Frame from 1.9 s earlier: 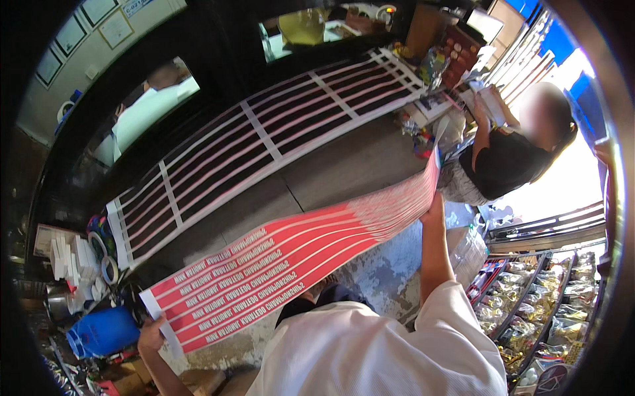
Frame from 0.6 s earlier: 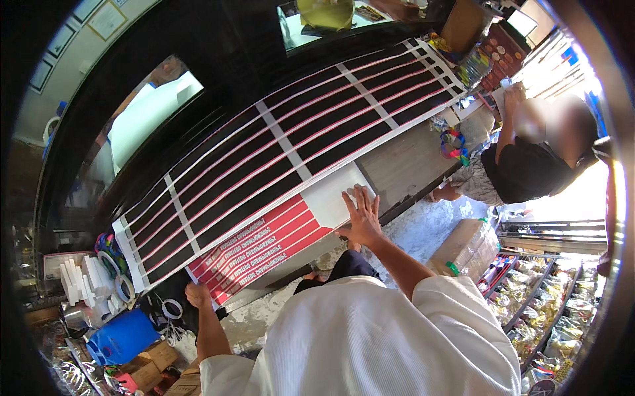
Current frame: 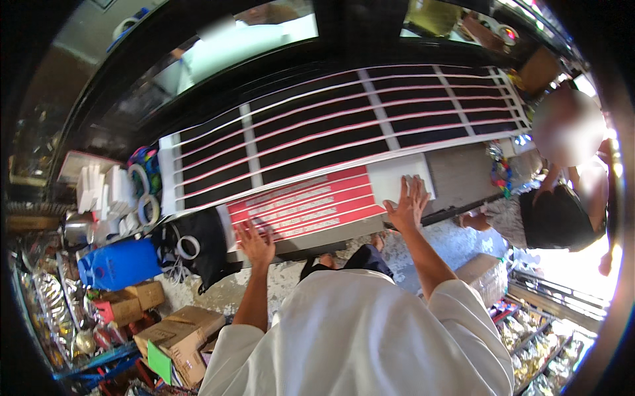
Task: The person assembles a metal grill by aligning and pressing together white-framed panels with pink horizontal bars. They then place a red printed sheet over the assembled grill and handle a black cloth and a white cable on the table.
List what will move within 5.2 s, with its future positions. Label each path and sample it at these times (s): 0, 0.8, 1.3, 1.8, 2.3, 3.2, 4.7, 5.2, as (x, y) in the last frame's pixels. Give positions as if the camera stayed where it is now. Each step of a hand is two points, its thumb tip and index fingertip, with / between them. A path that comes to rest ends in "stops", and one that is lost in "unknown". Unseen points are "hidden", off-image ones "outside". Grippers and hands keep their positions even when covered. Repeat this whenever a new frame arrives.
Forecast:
red printed sheet with white stripes and lettering: (342, 196) (363, 194) (371, 193) (388, 181) (393, 185) (341, 203) stops
left hand: (270, 231)/(248, 219) (271, 234)/(252, 218) (268, 234)/(251, 218) (268, 233)/(251, 216) (274, 235)/(253, 219) (284, 243)/(260, 235) (288, 262)/(272, 242) (288, 261)/(274, 241)
right hand: (388, 202)/(405, 178) (426, 201)/(429, 177) (430, 194)/(434, 178) (460, 185)/(467, 180) (447, 192)/(456, 179) (388, 207)/(392, 185) (326, 240)/(315, 221) (320, 240)/(313, 220)

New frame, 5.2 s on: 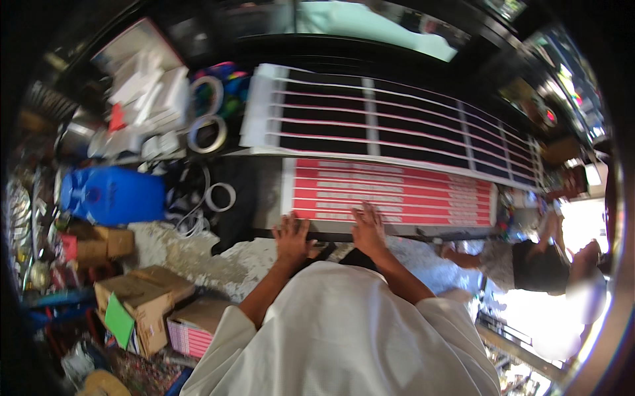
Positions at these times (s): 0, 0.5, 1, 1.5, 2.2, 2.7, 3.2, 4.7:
small roll of clear tape: (220, 197) (220, 197) (220, 197) (263, 195) (275, 194) (274, 208) stops
left hand: (314, 242)/(306, 219) (308, 242)/(302, 220) (240, 214)/(226, 202) (268, 213)/(264, 208) (277, 208)/(277, 203) (280, 221)/(278, 215) (202, 212)/(197, 208) (177, 216)/(171, 219)
right hand: (353, 230)/(353, 209) (324, 232)/(315, 215) (315, 234)/(305, 217) (316, 235)/(305, 218) (314, 235)/(305, 218) (314, 234)/(303, 216) (338, 246)/(336, 228) (389, 275)/(391, 272)

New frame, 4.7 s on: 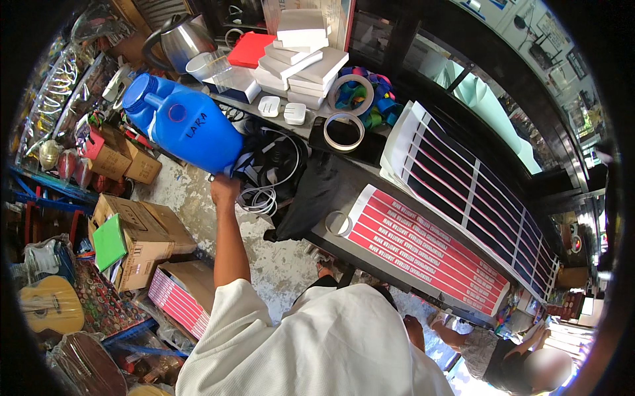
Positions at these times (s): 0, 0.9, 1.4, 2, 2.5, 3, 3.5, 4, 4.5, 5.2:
bundle of black and white straps: (264, 158) (269, 163) (274, 154) (263, 146) (268, 157) (267, 153) (246, 139) (203, 123) (169, 111) (116, 161)
coiled white charger cable: (258, 199) (258, 199) (258, 199) (258, 199) (258, 199) (258, 199) (258, 199) (275, 177) (313, 195) (310, 170)
left hand: (234, 179)/(225, 179) (277, 147)/(262, 155) (267, 131)/(258, 133) (243, 116)/(251, 118) (241, 151)/(238, 147) (240, 131)/(236, 128) (251, 110)/(250, 117) (245, 118)/(235, 120) (172, 93)/(168, 88) (41, 153)/(51, 139)
right hand: (395, 323)/(397, 320) (394, 325)/(395, 323) (393, 328)/(394, 326) (392, 330)/(392, 329) (395, 334)/(394, 333) (397, 328)/(398, 325) (290, 239)/(294, 221) (268, 184)/(287, 173) (322, 198)/(318, 201) (325, 172)/(321, 173)

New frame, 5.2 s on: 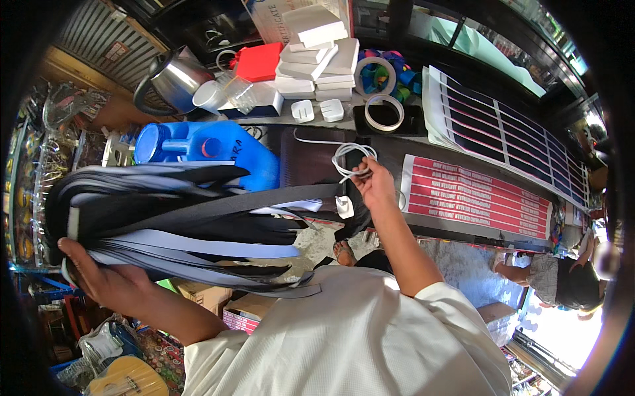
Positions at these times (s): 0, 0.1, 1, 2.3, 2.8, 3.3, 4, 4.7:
bundle of black and white straps: (169, 220) (164, 227) (225, 243) (265, 256) (248, 266) (253, 250) (253, 252) (248, 256)
coiled white charger cable: (353, 160) (363, 165) (320, 171) stops
left hand: (67, 246)/(72, 227) (71, 261)/(74, 243) (160, 264)/(171, 237) (296, 261)/(289, 256) (265, 272)/(254, 255) (269, 255)/(264, 240) (262, 256)/(258, 235) (260, 262)/(246, 246)
right hand: (368, 158)/(364, 160) (373, 162)/(371, 164) (307, 213)/(304, 201) (271, 240)/(270, 238) (271, 272)/(255, 270) (278, 260)/(265, 251) (280, 257)/(275, 246) (281, 253)/(281, 245)

